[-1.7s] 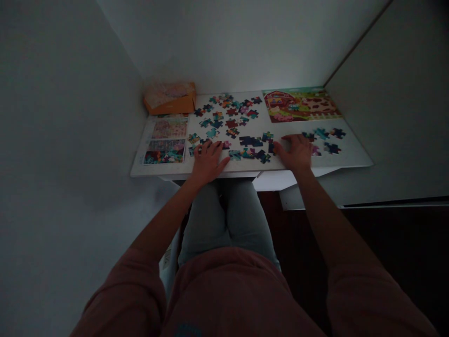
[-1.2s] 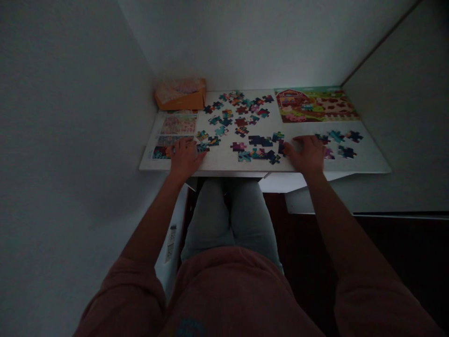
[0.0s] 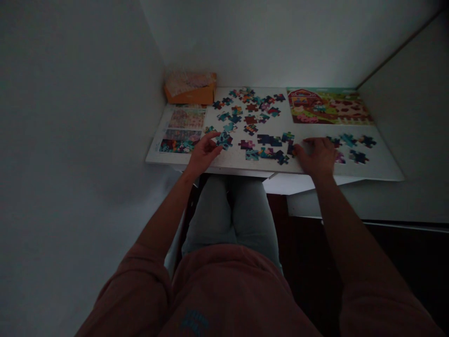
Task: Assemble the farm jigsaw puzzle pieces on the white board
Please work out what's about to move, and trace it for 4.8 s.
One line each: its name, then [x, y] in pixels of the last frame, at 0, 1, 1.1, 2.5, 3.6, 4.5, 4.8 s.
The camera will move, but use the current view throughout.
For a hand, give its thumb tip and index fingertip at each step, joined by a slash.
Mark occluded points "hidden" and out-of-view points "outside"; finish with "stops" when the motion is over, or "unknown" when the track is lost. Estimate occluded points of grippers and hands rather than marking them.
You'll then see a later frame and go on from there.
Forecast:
light teal patterned puzzle piece: [224, 140] [228, 149] stops
dark green and orange puzzle piece: [220, 135] [220, 135] [220, 135] [210, 143] stops
yellow and teal puzzle piece: [210, 131] [210, 131] [210, 131] [210, 131] [224, 129] hidden hidden
turquoise puzzle piece: hidden hidden hidden hidden hidden [234, 120] [238, 138]
left hand: [225, 146]/[220, 135] [220, 142]/[217, 133] [220, 142]/[217, 134] [212, 145]/[212, 137] [219, 124]/[219, 123] [230, 124]/[228, 117] [238, 138]/[234, 132]

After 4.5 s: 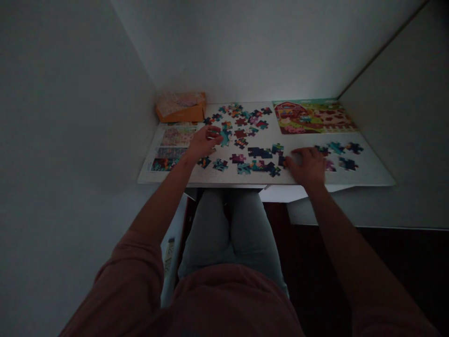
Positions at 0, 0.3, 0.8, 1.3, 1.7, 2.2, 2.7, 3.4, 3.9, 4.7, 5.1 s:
turquoise puzzle piece: [225, 137] [229, 154] [279, 171] [305, 146] [302, 148] [302, 148] [302, 148] [302, 148] [302, 148] [302, 148] hidden
dark red multicolored puzzle piece: [241, 143] [241, 143] [241, 143] [241, 143] [241, 143] [235, 144] [318, 136] [314, 138] stops
green, white and purple puzzle piece: hidden hidden hidden hidden hidden hidden hidden hidden [253, 129] [254, 132] [259, 136]
left hand: [222, 140]/[219, 133] [230, 153]/[225, 148] [278, 173]/[270, 166] [232, 166]/[232, 156] [219, 163]/[219, 150] [219, 164]/[217, 151] [221, 164]/[221, 147] [223, 165]/[222, 148] [232, 161]/[231, 146] [230, 162]/[223, 144] [231, 164]/[223, 145]
right hand: [289, 159]/[289, 153] [294, 154]/[295, 150] [285, 174]/[288, 173] [306, 145]/[311, 143] [249, 147]/[253, 141] [236, 148]/[235, 142] [324, 133]/[321, 134] [279, 162]/[277, 147] [246, 163]/[251, 147] [248, 137]/[251, 130] [259, 136]/[257, 135]

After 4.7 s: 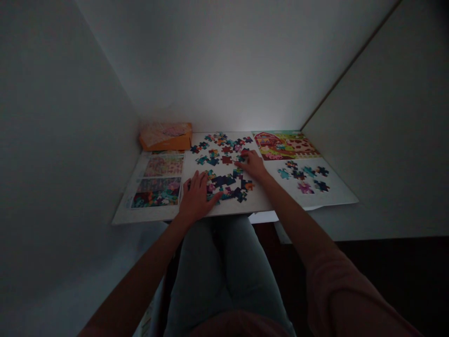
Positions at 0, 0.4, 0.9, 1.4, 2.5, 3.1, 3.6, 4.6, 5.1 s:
green, white and purple puzzle piece: [240, 159] [246, 165] [250, 170] stops
red and teal puzzle piece: hidden hidden [250, 149] [248, 149] [247, 163] stops
reddish brown puzzle piece with blue tip: [227, 160] [227, 160] [227, 160] [227, 160] [227, 155] [234, 158] [239, 152] stops
dark blue and green puzzle piece: hidden hidden hidden hidden hidden hidden [211, 162] [213, 160] [213, 152]
left hand: [221, 191]/[212, 172] [222, 193]/[212, 173] [215, 195]/[209, 171] [220, 157]/[220, 151] [223, 160]/[221, 154] [229, 158]/[227, 155] [212, 167]/[207, 159] [211, 166]/[211, 159] [211, 150]/[206, 142]
right hand: [235, 163]/[236, 156] [245, 163]/[243, 162] [241, 160]/[243, 155] [244, 157]/[246, 150] [242, 155]/[242, 154] [236, 155]/[235, 154] [239, 152]/[243, 148] stops

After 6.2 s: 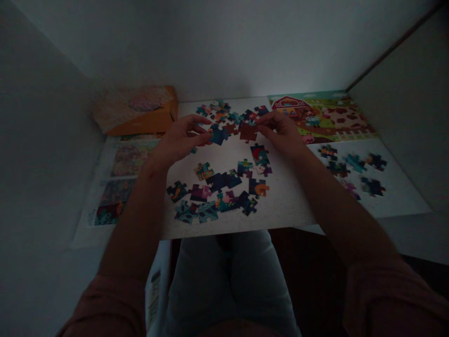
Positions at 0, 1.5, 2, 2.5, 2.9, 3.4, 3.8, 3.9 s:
reddish brown puzzle piece with blue tip: [248, 131] [308, 171] [297, 172] [305, 168] [316, 168] [328, 167] stops
dark blue and green puzzle piece: [219, 134] [223, 163] stops
left hand: [210, 138]/[210, 125] [218, 146]/[217, 145] [220, 146]/[219, 145] [217, 146]/[217, 146] stops
right hand: [249, 129]/[253, 121] [318, 165]/[314, 162] [298, 189]/[288, 166] [302, 186]/[295, 167] [306, 177]/[304, 156] [317, 171]/[319, 150] [329, 166]/[329, 150] [328, 165]/[328, 151]

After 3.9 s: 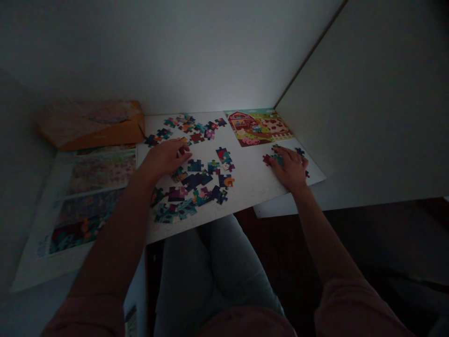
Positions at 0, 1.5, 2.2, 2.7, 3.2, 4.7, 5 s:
orange striped teal puzzle piece: hidden [186, 147] [188, 147] [186, 144] [198, 143] [207, 154] [206, 156]
left hand: [189, 154]/[187, 155] [186, 151]/[186, 143] [185, 155]/[178, 148] [182, 149]/[180, 143] [192, 146]/[188, 146] [166, 164]/[158, 159] [168, 163]/[161, 154]
right hand: [270, 159]/[270, 149] [216, 144]/[219, 147] [216, 149]/[226, 153] [216, 146]/[219, 147] [211, 151]/[211, 147] [212, 156]/[214, 152] [211, 156]/[209, 151]

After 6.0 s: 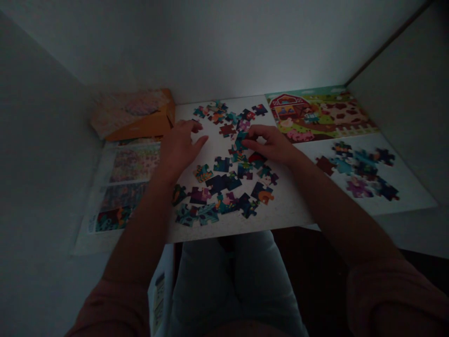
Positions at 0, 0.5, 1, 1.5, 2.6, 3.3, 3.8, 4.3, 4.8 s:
teal puzzle piece with orange tip: [241, 141] [267, 121] [296, 160] [311, 158] [310, 158] [310, 158] [310, 158] [310, 158] hidden
navy and red puzzle piece: hidden hidden hidden hidden [196, 146] [226, 134] [301, 121] [318, 147] [312, 157]
left hand: [204, 138]/[202, 131] [192, 144]/[187, 136] [194, 142]/[187, 135] unknown
right hand: [237, 145]/[249, 146] [265, 120]/[275, 126] [299, 158]/[303, 153] [290, 157]/[289, 149] [240, 139]/[241, 140] [232, 138]/[236, 140] [310, 121]/[311, 132] [304, 144]/[307, 143] [229, 140]/[230, 132]

